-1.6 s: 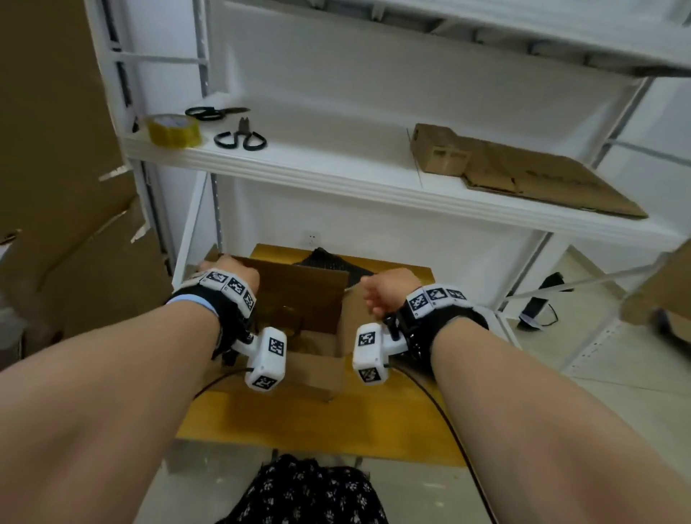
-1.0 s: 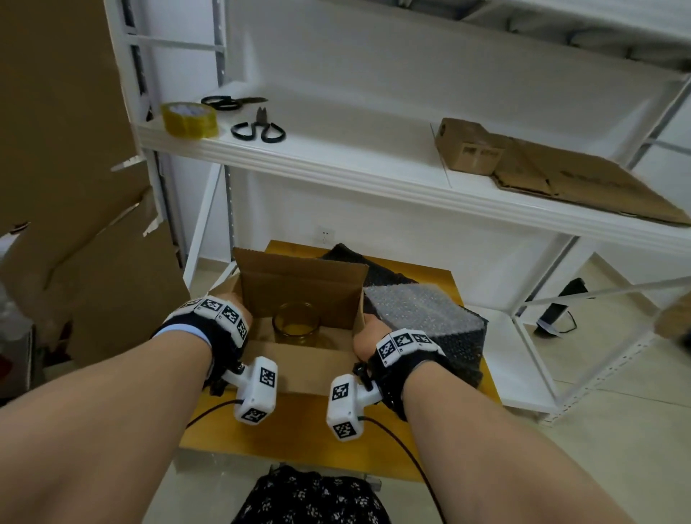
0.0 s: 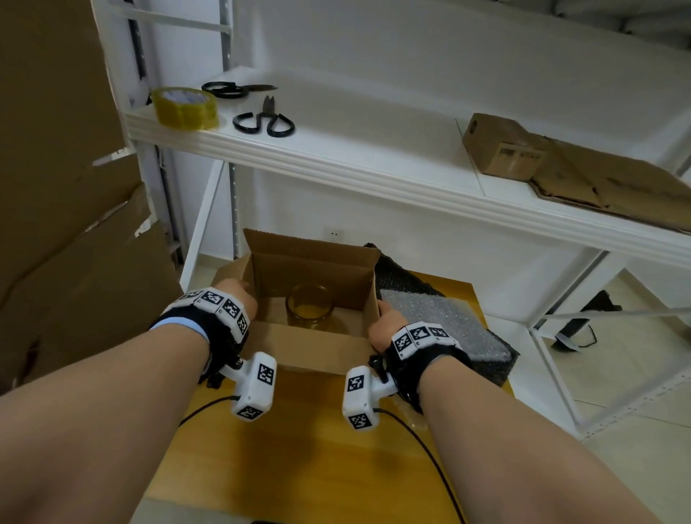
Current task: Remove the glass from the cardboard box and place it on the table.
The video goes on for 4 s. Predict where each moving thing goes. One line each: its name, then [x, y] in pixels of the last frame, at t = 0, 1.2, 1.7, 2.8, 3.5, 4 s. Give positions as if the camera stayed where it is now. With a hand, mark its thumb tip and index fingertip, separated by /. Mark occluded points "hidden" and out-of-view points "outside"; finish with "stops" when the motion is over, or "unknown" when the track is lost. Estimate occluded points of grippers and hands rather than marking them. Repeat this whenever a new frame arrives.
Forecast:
open cardboard box: [309, 305] [309, 306] [315, 308] [280, 293] [281, 292] [285, 289]
amber drinking glass: [309, 307] [307, 303] [331, 281] [353, 259] [295, 435] [293, 434]
left hand: [246, 309]/[243, 287] [293, 341]/[260, 324] [292, 347]/[301, 318] [267, 321]/[272, 329] [241, 306]/[260, 299] [271, 338]/[295, 340]
right hand: [375, 327]/[375, 303] [335, 323]/[336, 317] [345, 288]/[349, 283] [370, 264]/[372, 264] [335, 377]/[337, 367] [313, 426]/[319, 414]

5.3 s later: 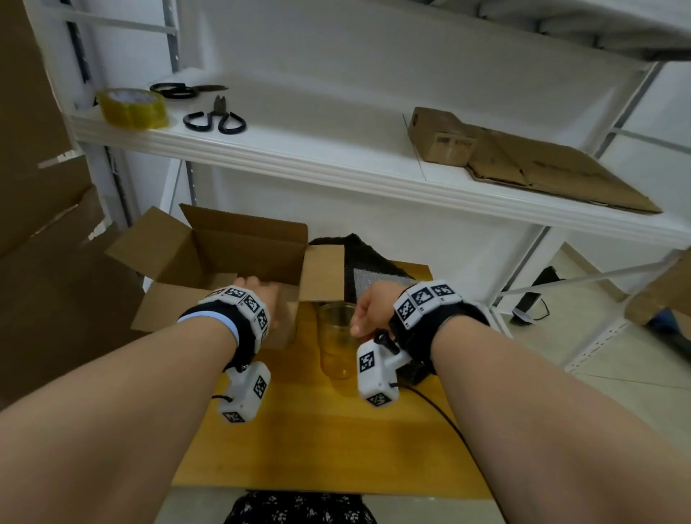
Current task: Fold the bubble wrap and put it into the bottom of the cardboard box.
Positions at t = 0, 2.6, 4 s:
open cardboard box: [235, 277] [272, 369] [270, 375]
amber drinking glass: [338, 340] [329, 272] hidden
clear bubble wrap sheet: [376, 281] [441, 318] [460, 276]
left hand: [271, 327]/[267, 301] [370, 334]/[363, 337] [413, 248]/[413, 258]
right hand: [358, 329]/[360, 328] [425, 333]/[424, 329] [463, 274]/[452, 265]

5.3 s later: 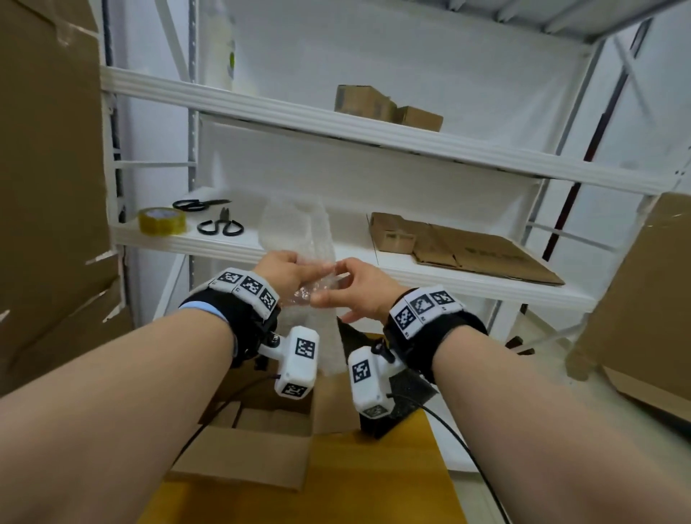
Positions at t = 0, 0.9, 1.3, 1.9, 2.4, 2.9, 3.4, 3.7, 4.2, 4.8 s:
clear bubble wrap sheet: [302, 276] [337, 270] [331, 294] [324, 262] [320, 284] [332, 308] [328, 325] [323, 320] [317, 307] [315, 303]
left hand: [337, 266]/[323, 275] [289, 252]/[297, 258] [294, 271]/[242, 212] [286, 229]/[293, 235] [282, 238]/[288, 241] [271, 260]/[278, 258] [239, 264]/[267, 260] [233, 267]/[263, 263] [264, 264]/[270, 248] [260, 273]/[255, 229]
right hand: [311, 298]/[327, 278] [387, 261]/[404, 259] [392, 237]/[396, 230] [372, 271]/[405, 258] [370, 279]/[371, 275] [395, 280]/[386, 277] [394, 289]/[398, 262] [388, 278]/[389, 273] [393, 250]/[383, 282] [370, 306]/[371, 296]

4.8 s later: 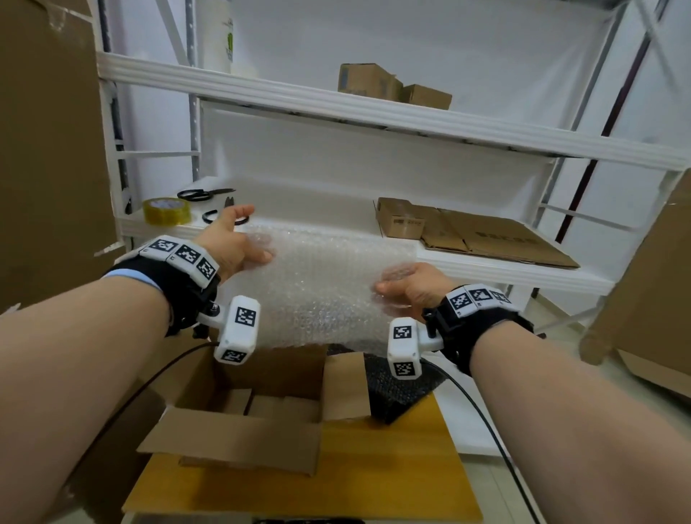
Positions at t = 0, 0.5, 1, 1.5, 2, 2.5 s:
clear bubble wrap sheet: [322, 290] [289, 301] [266, 338] [259, 360] [258, 375] [254, 380]
left hand: [265, 260]/[258, 215] [232, 284]/[238, 277] [200, 337]/[200, 315] [192, 360]/[205, 347] [208, 381]/[208, 382] [197, 404]/[195, 404]
right hand: [378, 292]/[379, 281] [330, 320]/[345, 318] [321, 350]/[321, 343] [306, 349]/[293, 348] [319, 386]/[295, 372] [315, 384]/[292, 372]

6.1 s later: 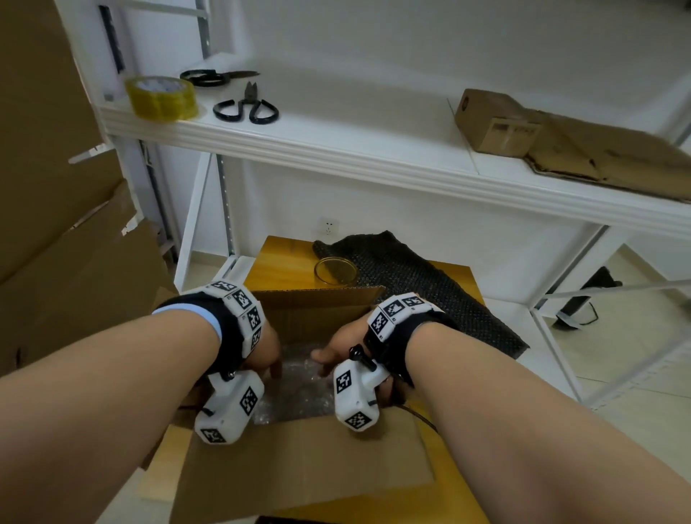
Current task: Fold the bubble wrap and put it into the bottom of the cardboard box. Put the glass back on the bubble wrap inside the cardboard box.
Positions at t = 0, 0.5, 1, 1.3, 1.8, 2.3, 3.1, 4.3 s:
open cardboard box: [297, 394] [297, 394] [297, 394] [299, 392] [294, 392] [298, 401] [285, 391] [282, 391]
amber drinking glass: [336, 273] [336, 273] [336, 273] [336, 273] [330, 279] [344, 278] [319, 331] [289, 379]

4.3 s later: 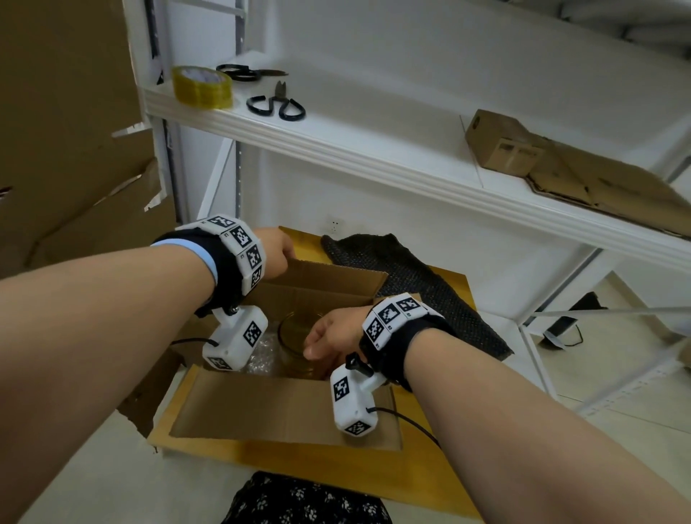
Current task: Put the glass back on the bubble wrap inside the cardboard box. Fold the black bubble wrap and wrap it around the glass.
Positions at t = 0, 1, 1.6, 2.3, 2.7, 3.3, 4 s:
open cardboard box: [294, 354] [336, 365] stops
amber drinking glass: [299, 346] [328, 357] stops
black bubble wrap sheet: [416, 283] [416, 283] [436, 304] [538, 239] [566, 258] [548, 212] [526, 206]
left hand: [282, 261]/[290, 254] [401, 260]/[432, 271] [403, 265]/[433, 274] [481, 210]/[491, 174] [634, 214]/[674, 44] [594, 66]/[575, 89] [545, 61]/[520, 97]
right hand: [303, 356]/[305, 352] [481, 317]/[471, 322] [445, 361]/[445, 358] outside outside outside outside

